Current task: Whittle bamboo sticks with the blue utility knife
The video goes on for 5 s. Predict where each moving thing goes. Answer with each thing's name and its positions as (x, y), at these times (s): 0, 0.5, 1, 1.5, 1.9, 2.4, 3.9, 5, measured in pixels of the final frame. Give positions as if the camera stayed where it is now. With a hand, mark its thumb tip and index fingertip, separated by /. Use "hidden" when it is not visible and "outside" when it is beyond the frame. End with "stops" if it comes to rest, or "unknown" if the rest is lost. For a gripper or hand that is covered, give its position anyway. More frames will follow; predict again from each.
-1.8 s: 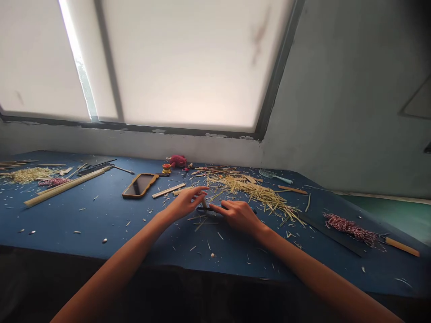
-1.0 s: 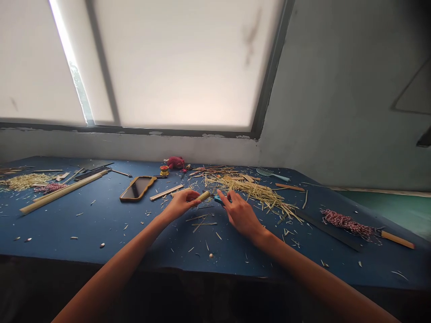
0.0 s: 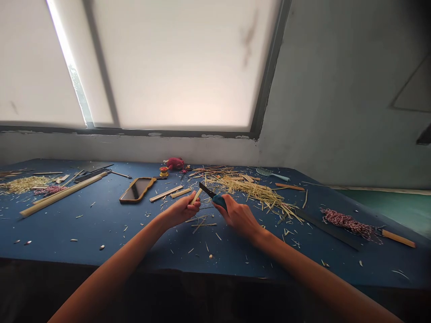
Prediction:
blue utility knife: (215, 197) (218, 195) (212, 199) (214, 201) (216, 198) (265, 177) (248, 167) (203, 188)
short split bamboo piece: (197, 196) (200, 196) (198, 194) (199, 194) (201, 193) (177, 201) (197, 191) (191, 190)
left hand: (196, 192)/(198, 199) (200, 194)/(198, 204) (197, 191)/(197, 203) (199, 190)/(197, 203) (200, 190)/(198, 201) (182, 197)/(178, 205) (199, 200)/(192, 203) (193, 193)/(189, 197)
right hand: (217, 207)/(221, 203) (222, 202)/(226, 201) (214, 207)/(219, 206) (216, 210)/(220, 207) (219, 206)/(224, 201) (259, 180)/(263, 182) (250, 171)/(254, 174) (207, 188)/(212, 185)

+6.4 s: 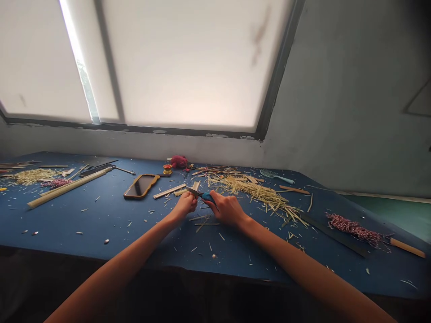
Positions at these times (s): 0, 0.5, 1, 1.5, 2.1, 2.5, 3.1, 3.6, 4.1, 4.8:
blue utility knife: (205, 196) (210, 191) (210, 189) (211, 188) (238, 169) (218, 182) (221, 181) (267, 167) (239, 175) (230, 197)
short split bamboo piece: (195, 188) (198, 187) (198, 186) (195, 188) (178, 188) (201, 172) (200, 179) (193, 178) (190, 181) (201, 186)
left hand: (198, 191)/(196, 198) (203, 186)/(199, 196) (201, 186)/(199, 194) (199, 187)/(195, 196) (181, 192)/(180, 201) (206, 179)/(205, 184) (204, 180)/(201, 188) (197, 184)/(197, 189) (196, 186)/(195, 184) (197, 191)/(198, 188)
right hand: (207, 202)/(212, 200) (211, 196)/(215, 192) (212, 193)/(216, 190) (211, 194)/(214, 190) (236, 173)/(238, 174) (219, 188)/(223, 186) (223, 186)/(225, 182) (266, 165)/(267, 171) (238, 177)/(241, 177) (226, 179)/(223, 187)

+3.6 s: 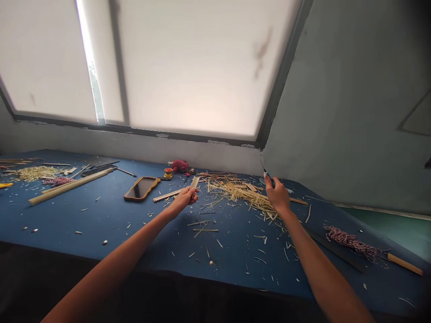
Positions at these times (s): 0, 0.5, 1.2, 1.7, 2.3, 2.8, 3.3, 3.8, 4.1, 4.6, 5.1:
blue utility knife: (267, 176) (239, 182) (230, 204) (228, 204) (210, 198) (208, 201) (210, 203) (238, 183) (212, 199) (214, 198) (229, 186)
short split bamboo piece: (194, 184) (191, 187) (202, 192) (211, 201) (202, 190) (201, 192) (201, 193) (201, 189) (199, 187) stops
left hand: (198, 190)/(198, 195) (197, 192)/(196, 189) (198, 197)/(199, 194) (210, 206)/(214, 212) (204, 194)/(204, 202) (202, 196)/(201, 206) (202, 197)/(200, 205) (203, 194)/(201, 204) (200, 192)/(199, 202) stops
right hand: (267, 174)/(267, 180) (239, 185)/(241, 185) (227, 186)/(224, 195) (226, 186)/(222, 194) (211, 204)/(216, 202) (208, 207)/(216, 205) (208, 209)/(216, 206) (237, 186)/(242, 190) (213, 204)/(220, 204) (215, 200)/(222, 199) (230, 190)/(234, 193)

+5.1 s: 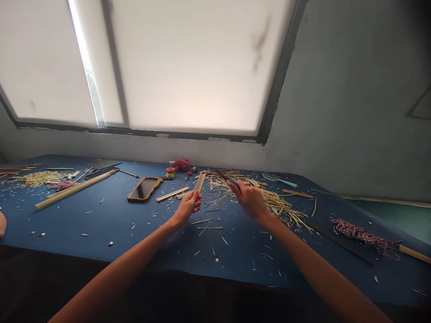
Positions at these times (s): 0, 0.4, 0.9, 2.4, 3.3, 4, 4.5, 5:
blue utility knife: (230, 182) (216, 193) (241, 176) (219, 192) (223, 188) (232, 194) (232, 201) (240, 204)
short split bamboo piece: (199, 183) (202, 182) (201, 186) (194, 186) (192, 191) (206, 197) (211, 202) (210, 203)
left hand: (202, 188)/(200, 197) (204, 189)/(201, 197) (203, 191)/(201, 201) (200, 199)/(203, 191) (194, 195)/(187, 197) (207, 202)/(208, 203) (208, 207)/(210, 211) (206, 208)/(208, 211)
right hand: (231, 186)/(235, 189) (214, 200)/(222, 197) (242, 180)/(246, 184) (219, 198)/(224, 199) (224, 194)/(227, 192) (230, 198)/(228, 205) (233, 206)/(225, 200) (236, 211)/(228, 204)

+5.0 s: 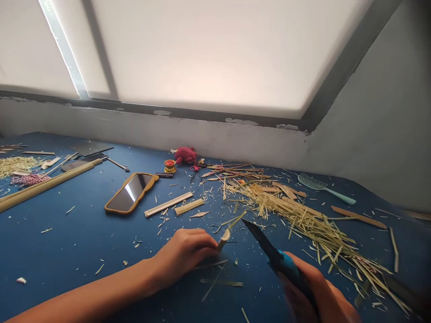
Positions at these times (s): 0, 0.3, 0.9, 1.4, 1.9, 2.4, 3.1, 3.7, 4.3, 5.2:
blue utility knife: (284, 263) (255, 257) (260, 261) (261, 268) (264, 264) (264, 279) (253, 280) (259, 280) (257, 278) (261, 268)
short split bamboo piece: (224, 240) (220, 241) (223, 239) (222, 242) (223, 251) (224, 270) (217, 270) (219, 268) (220, 267) (223, 264)
left hand: (217, 251)/(219, 252) (217, 252)/(219, 252) (218, 255)/(219, 253) (217, 255)/(218, 255) (212, 244)/(216, 230) (224, 244)/(231, 247) (226, 285)/(231, 264) (226, 278)/(233, 266) (228, 277)/(232, 263) (216, 252)/(226, 258)
right hand: (275, 278)/(257, 251) (266, 277)/(250, 254) (266, 278)/(253, 259) (268, 282)/(254, 264) (273, 280)/(266, 271) (276, 292)/(277, 292) (275, 296)/(266, 284) (280, 299)/(272, 286) (277, 296)/(268, 282) (278, 284)/(273, 275)

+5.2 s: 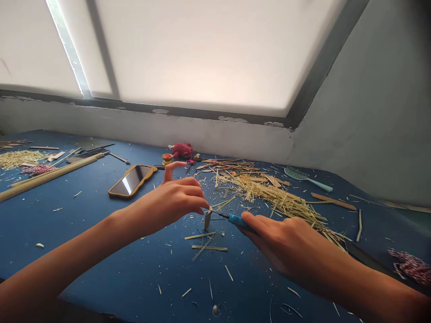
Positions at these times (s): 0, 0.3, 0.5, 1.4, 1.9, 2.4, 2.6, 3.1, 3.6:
blue utility knife: (235, 220) (237, 220) (237, 223) (243, 229) (250, 226) (264, 241) stops
flat brown bamboo strip: (288, 195) (288, 195) (288, 195) (288, 195) (288, 195) (288, 195) (279, 192) (262, 186) (269, 168)
left hand: (202, 210)/(210, 216) (203, 204)/(209, 215) (203, 204)/(208, 217) (213, 223)/(216, 219) (201, 222)/(206, 219) (204, 222)/(208, 220) (204, 219)/(208, 216) (208, 223)/(212, 219) (204, 217)/(208, 212)
right hand: (249, 233)/(247, 232) (250, 234)/(248, 233) (250, 237)/(251, 237) (252, 245)/(247, 240) (259, 237)/(253, 223) (264, 212)/(261, 214) (270, 195)/(261, 192) (266, 188)/(261, 182) (275, 159)/(273, 161)

